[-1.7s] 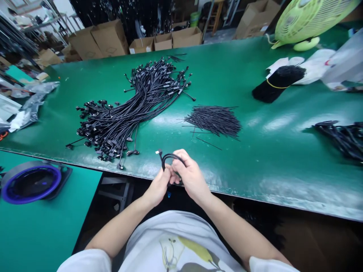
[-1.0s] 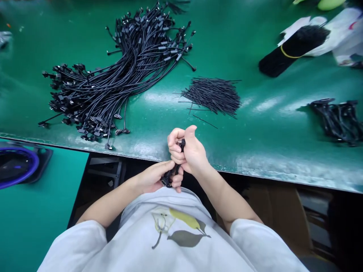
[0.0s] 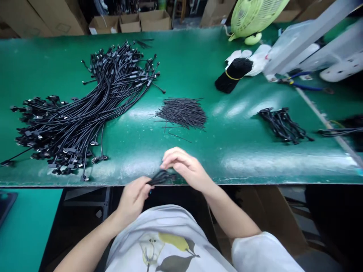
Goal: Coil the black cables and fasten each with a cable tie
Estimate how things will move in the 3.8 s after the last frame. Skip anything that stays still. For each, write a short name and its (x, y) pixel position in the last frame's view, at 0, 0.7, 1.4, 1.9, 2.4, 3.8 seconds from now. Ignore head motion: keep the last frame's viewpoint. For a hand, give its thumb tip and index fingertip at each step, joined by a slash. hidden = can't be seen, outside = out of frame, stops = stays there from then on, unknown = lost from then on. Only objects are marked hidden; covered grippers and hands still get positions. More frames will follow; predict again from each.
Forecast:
black cable with angled plugs: (159, 178) (156, 162) (154, 172) (150, 153) (150, 158) (133, 163)
thin black twist tie: hidden (180, 138) hidden hidden hidden (138, 162)
left hand: (149, 181)/(151, 188) (154, 164)/(160, 158) (158, 176)/(160, 163) (146, 161)/(145, 146) (145, 159)/(153, 165) (137, 157)/(146, 159)
right hand: (176, 157)/(170, 162) (191, 139)/(189, 142) (151, 188)/(156, 179) (146, 161)/(149, 159) (157, 148)/(157, 157) (152, 163)/(154, 154)

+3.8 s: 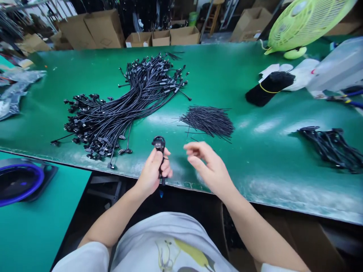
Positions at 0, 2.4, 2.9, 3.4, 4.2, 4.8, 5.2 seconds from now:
black cable with angled plugs: hidden (104, 71) (121, 124) (110, 127) (147, 155) (164, 147) (179, 175)
left hand: (167, 152)/(172, 156) (94, 76)/(103, 85) (72, 193)/(85, 185) (114, 166)/(128, 165) (132, 152)/(142, 148) (158, 156)/(165, 169) (180, 186)/(179, 194)

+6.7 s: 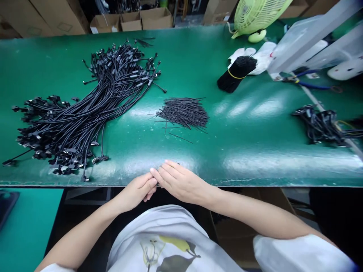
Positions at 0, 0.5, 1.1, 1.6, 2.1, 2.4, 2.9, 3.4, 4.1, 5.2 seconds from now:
black cable with angled plugs: (158, 175) (155, 165) (151, 155) (151, 159) (156, 162) (160, 159) (162, 174) (139, 154) (146, 165) (176, 159)
thin black twist tie: hidden hidden hidden (187, 122) (151, 162) hidden hidden hidden hidden hidden
left hand: (157, 177)/(152, 190) (160, 180)/(158, 187) (150, 158)/(152, 164) (149, 165)/(152, 170) (154, 168)/(161, 161) (152, 172)/(158, 165) (158, 182)/(158, 184) (128, 156)/(146, 151) (147, 181)/(150, 173) (166, 175)/(172, 159)
right hand: (165, 184)/(151, 176) (166, 177)/(169, 181) (186, 120)/(187, 120) (191, 120)/(191, 121) (164, 174)/(166, 178) (156, 177)/(153, 175) (159, 185)/(164, 180) (142, 158)/(145, 165) (149, 168)/(153, 175) (181, 149)/(175, 151)

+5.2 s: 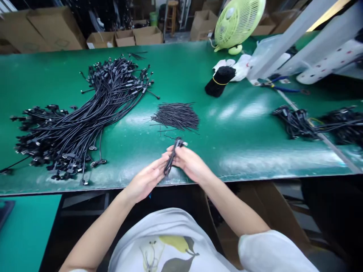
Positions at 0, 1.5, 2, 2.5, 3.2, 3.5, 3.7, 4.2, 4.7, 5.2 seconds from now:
black cable with angled plugs: hidden hidden hidden (53, 98) (132, 44) (152, 58) outside (172, 123) (126, 143) (140, 159)
left hand: (164, 171)/(168, 157) (52, 104)/(62, 110) (63, 118)/(65, 125) (54, 85)/(54, 86) (17, 90)/(33, 98) (30, 94)/(46, 109) (39, 101)/(64, 114) (46, 126)/(56, 133) (90, 153)/(103, 159) (139, 171)/(147, 170)

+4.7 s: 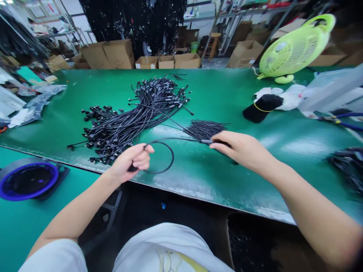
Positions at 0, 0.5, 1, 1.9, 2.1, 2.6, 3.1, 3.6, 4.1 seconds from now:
black cable with angled plugs: (167, 144) (179, 159) (174, 155) (188, 185) (191, 181) (192, 178) (188, 178) (178, 171) (183, 172)
thin black twist tie: hidden hidden hidden hidden hidden hidden hidden (218, 146) (237, 148)
left hand: (143, 144)/(151, 151) (177, 169)/(182, 171) (167, 162)/(172, 172) (190, 179)/(191, 194) (190, 175)/(193, 191) (195, 180)/(194, 191) (190, 179)/(190, 189) (179, 172)/(179, 180) (184, 171)/(186, 174)
right hand: (211, 145)/(211, 145) (185, 163)/(189, 175) (179, 153)/(180, 158) (203, 149)/(186, 159) (210, 141)/(190, 158) (198, 145)/(194, 153) (222, 160)/(214, 157) (219, 153)/(215, 152) (247, 149)/(243, 151)

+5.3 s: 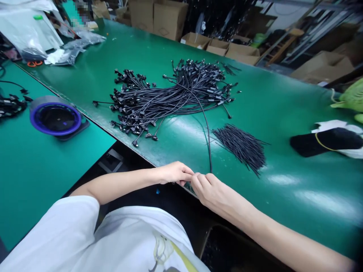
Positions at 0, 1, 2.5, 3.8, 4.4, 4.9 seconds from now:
black cable with angled plugs: hidden (189, 167) outside hidden hidden hidden
black cable with angled plugs: (201, 108) (201, 108) (201, 108) (231, 101) (172, 147) (179, 156)
left hand: (197, 180)/(193, 185) (190, 141)/(200, 168) (189, 155)/(194, 146) (132, 132)/(137, 135) (147, 138)/(156, 143) (185, 161)/(187, 164)
right hand: (202, 186)/(197, 190) (198, 170)/(195, 177) outside unknown

